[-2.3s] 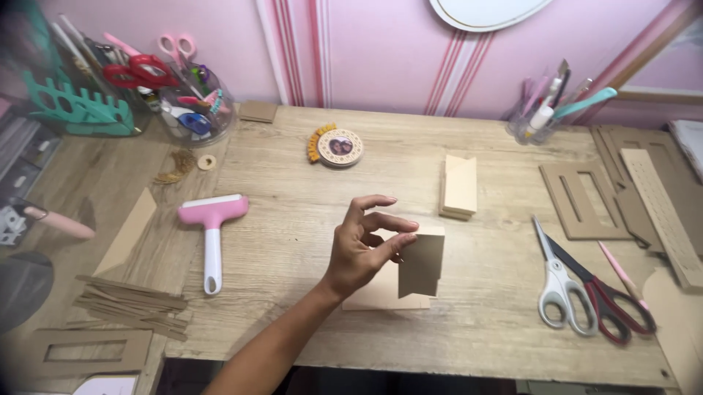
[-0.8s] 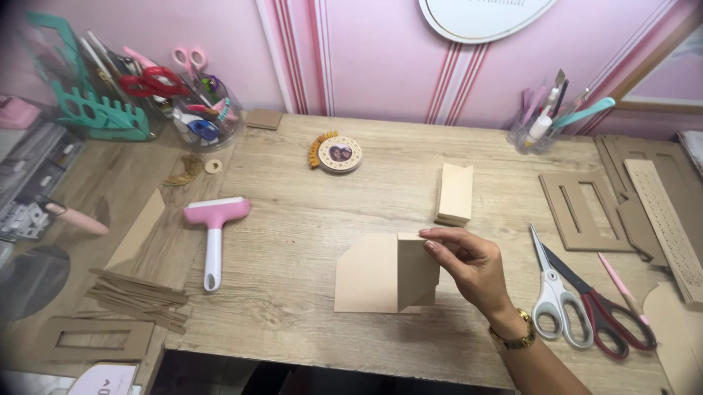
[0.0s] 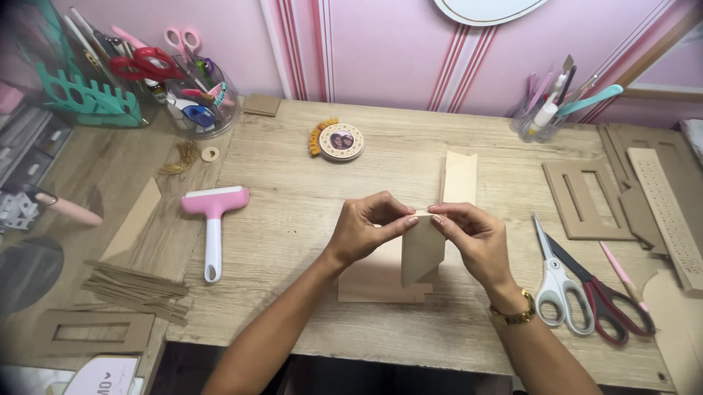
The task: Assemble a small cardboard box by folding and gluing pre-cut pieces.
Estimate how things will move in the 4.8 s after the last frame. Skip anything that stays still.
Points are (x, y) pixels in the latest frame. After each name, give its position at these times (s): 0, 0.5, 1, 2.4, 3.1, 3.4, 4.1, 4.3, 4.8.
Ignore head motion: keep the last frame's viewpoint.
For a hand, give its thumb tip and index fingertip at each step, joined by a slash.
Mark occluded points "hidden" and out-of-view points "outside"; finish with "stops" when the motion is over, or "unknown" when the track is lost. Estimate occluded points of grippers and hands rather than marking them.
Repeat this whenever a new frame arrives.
folded kraft cardboard box piece: (422, 249) (418, 242) (417, 250) (416, 245) (419, 234) (417, 237) (427, 173) (460, 185) (464, 173)
left hand: (417, 223)/(415, 212) (413, 223)/(411, 197) (420, 225)/(421, 211) (418, 228)/(411, 218) (414, 217)/(412, 203) (420, 222)/(424, 209) (394, 200)/(385, 184) (424, 233)/(416, 205) (384, 264)/(377, 223)
right hand: (432, 217)/(431, 205) (433, 220)/(432, 201) (426, 224)/(423, 207) (429, 227)/(433, 214) (429, 234)/(434, 201) (424, 238)/(427, 213) (454, 214)/(468, 176) (444, 198)/(452, 187) (465, 183)/(489, 154)

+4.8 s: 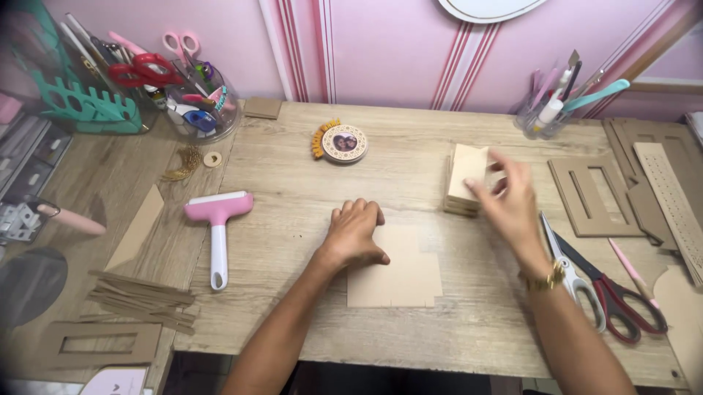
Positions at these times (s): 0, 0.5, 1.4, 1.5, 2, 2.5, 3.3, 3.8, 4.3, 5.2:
pre-cut kraft cardboard box piece: (392, 269) (402, 261) (431, 256) (424, 265) (447, 244) (445, 215) (435, 222) (420, 226) (425, 205) (432, 233)
left hand: (387, 265)/(379, 224) (409, 225)/(408, 197) (427, 227)/(433, 218) (424, 225)/(430, 226) (423, 231)/(429, 235) (409, 211)/(418, 205) (422, 226)/(427, 216) (408, 221)/(410, 220) (389, 194)/(403, 175) (426, 229)/(430, 213)
right hand: (468, 182)/(492, 153) (416, 234)/(413, 228) (427, 221)/(434, 208) (428, 219)/(440, 200) (468, 193)/(466, 197) (465, 196)/(484, 185) (431, 220)/(444, 205) (443, 217)/(442, 213) (492, 180)/(468, 179) (428, 220)/(442, 211)

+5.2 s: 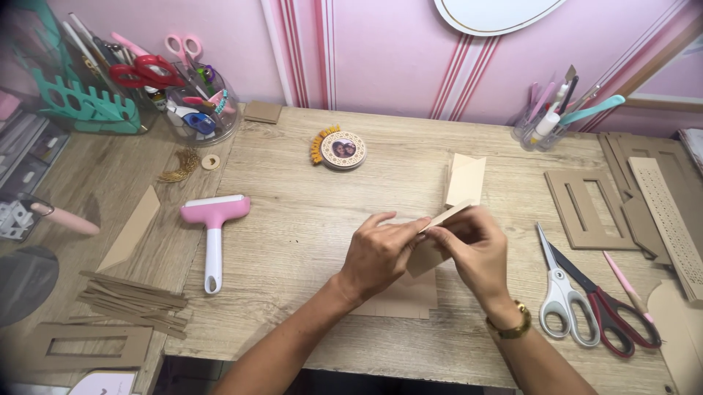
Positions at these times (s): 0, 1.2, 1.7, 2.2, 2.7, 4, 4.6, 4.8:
pre-cut kraft cardboard box piece: (432, 244) (425, 262) (423, 272) (421, 273) (421, 264) (426, 245) (428, 241) (424, 239)
left hand: (424, 238)/(428, 223) (421, 241)/(423, 213) (419, 239)/(423, 234) (420, 246)/(412, 213) (401, 210)/(424, 218) (409, 222)/(412, 216) (409, 235)/(416, 219) (411, 232)/(415, 220)
right hand: (427, 229)/(440, 220) (428, 243)/(432, 217) (430, 234)/(428, 233) (429, 232)/(424, 228) (437, 230)/(437, 227) (440, 239)/(451, 197) (444, 230)/(451, 219) (440, 230)/(447, 217)

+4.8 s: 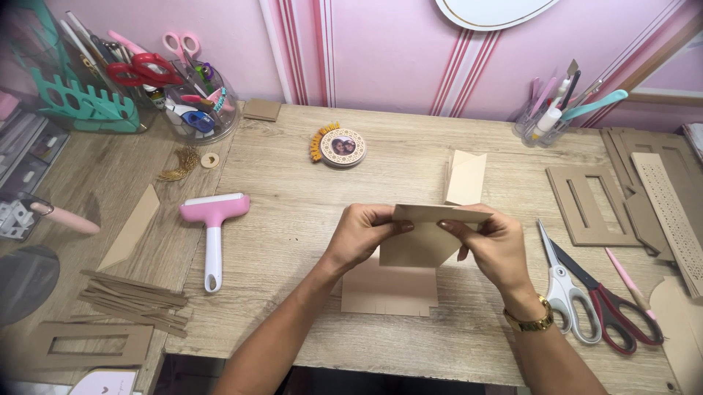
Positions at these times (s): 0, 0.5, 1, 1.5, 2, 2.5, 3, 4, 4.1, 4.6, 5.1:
pre-cut kraft cardboard box piece: (425, 236) (443, 221) (447, 209) (432, 209) (405, 241) (426, 224) (424, 259) (436, 266) (434, 260) (421, 248) (418, 241)
white glue bottle with yellow tip: (546, 122) (546, 122) (546, 122) (546, 122) (546, 122) (546, 122) (546, 122) (546, 122) (546, 122) (566, 113) (470, 246)
left hand: (412, 229)/(417, 217) (412, 231)/(417, 216) (419, 239)/(417, 223) (388, 195)/(399, 202) (375, 183)/(391, 180) (391, 202)/(401, 185) (413, 227)/(425, 219) (427, 240)/(425, 214) (421, 235)/(421, 217) (410, 221)/(413, 213) (403, 227)/(420, 208)
right hand: (442, 226)/(448, 213) (456, 220)/(463, 209) (464, 211)/(470, 201) (449, 218)/(453, 207) (427, 231)/(427, 238) (456, 209)/(461, 190) (457, 211)/(445, 210) (442, 222)/(441, 214) (470, 196)/(460, 179) (547, 115)/(560, 111) (458, 253)/(467, 234)

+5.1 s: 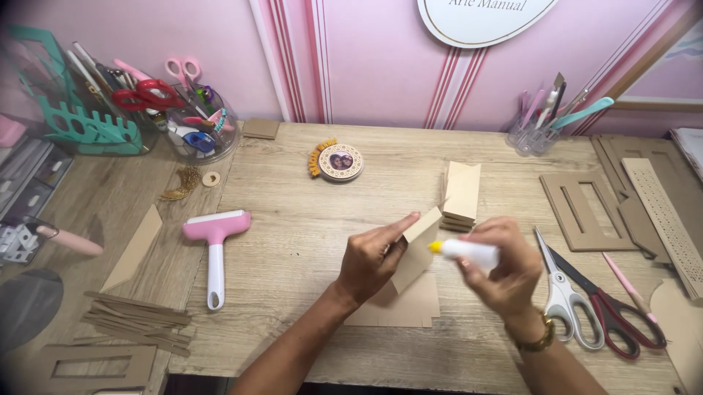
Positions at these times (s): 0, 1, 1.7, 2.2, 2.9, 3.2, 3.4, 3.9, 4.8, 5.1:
pre-cut kraft cardboard box piece: (416, 250) (419, 264) (418, 264) (420, 263) (420, 263) (420, 264) (421, 264) (422, 263) (425, 250) (417, 241)
white glue bottle with yellow tip: (467, 252) (451, 247) (457, 244) (464, 240) (471, 235) (476, 233) (479, 232) (484, 231) (539, 131) (539, 131)
left hand: (402, 237)/(417, 218) (410, 244)/(428, 225) (411, 245)/(428, 228) (408, 248)/(427, 229) (409, 247)/(428, 229) (409, 247)/(428, 228) (408, 247)/(428, 229) (409, 246)/(428, 230) (398, 222)/(410, 210) (386, 214)/(397, 199)
right hand: (457, 261)/(464, 242) (443, 249)/(451, 235) (452, 246)/(459, 234) (459, 243)/(467, 231) (469, 236)/(475, 227) (474, 233)/(479, 227) (473, 230)/(479, 225) (476, 227)/(484, 226) (537, 139)/(539, 143) (430, 284)/(440, 273)

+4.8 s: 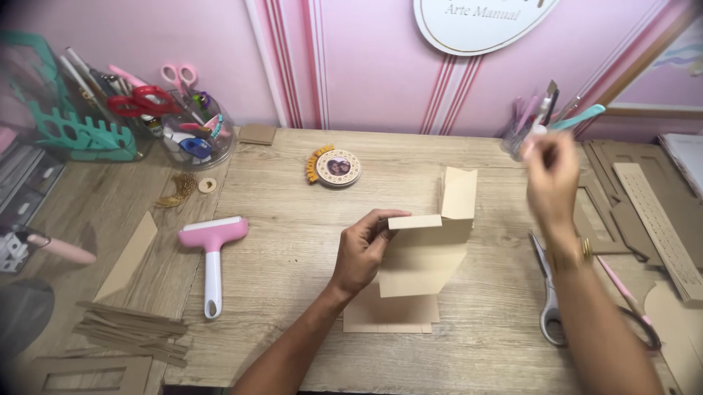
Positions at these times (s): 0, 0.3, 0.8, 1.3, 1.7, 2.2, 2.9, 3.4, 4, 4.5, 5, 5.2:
pre-cut kraft cardboard box piece: (423, 255) (414, 246) (433, 237) (428, 241) (426, 246) (427, 248) (431, 242) (429, 242) (432, 255) (420, 241) (419, 250) (419, 255)
left hand: (395, 227)/(408, 216) (384, 219)/(394, 204) (398, 233)/(423, 218) (418, 245)/(418, 229) (417, 239)/(419, 229) (423, 256)/(417, 238) (417, 240)/(418, 234) (410, 233)/(408, 229) (418, 247)/(419, 243) (409, 234)/(412, 233) (411, 241)/(420, 243) (407, 242)/(417, 243)
right hand: (531, 145)/(533, 149) (428, 289)/(437, 277) (447, 230)/(459, 226) (434, 242)/(445, 218) (431, 240)/(437, 227) (437, 241)/(442, 230) (436, 258)/(446, 221) (439, 253)/(447, 238) (442, 248)/(445, 246) (431, 234)/(432, 231) (419, 242)/(417, 239) (422, 241)/(419, 244)

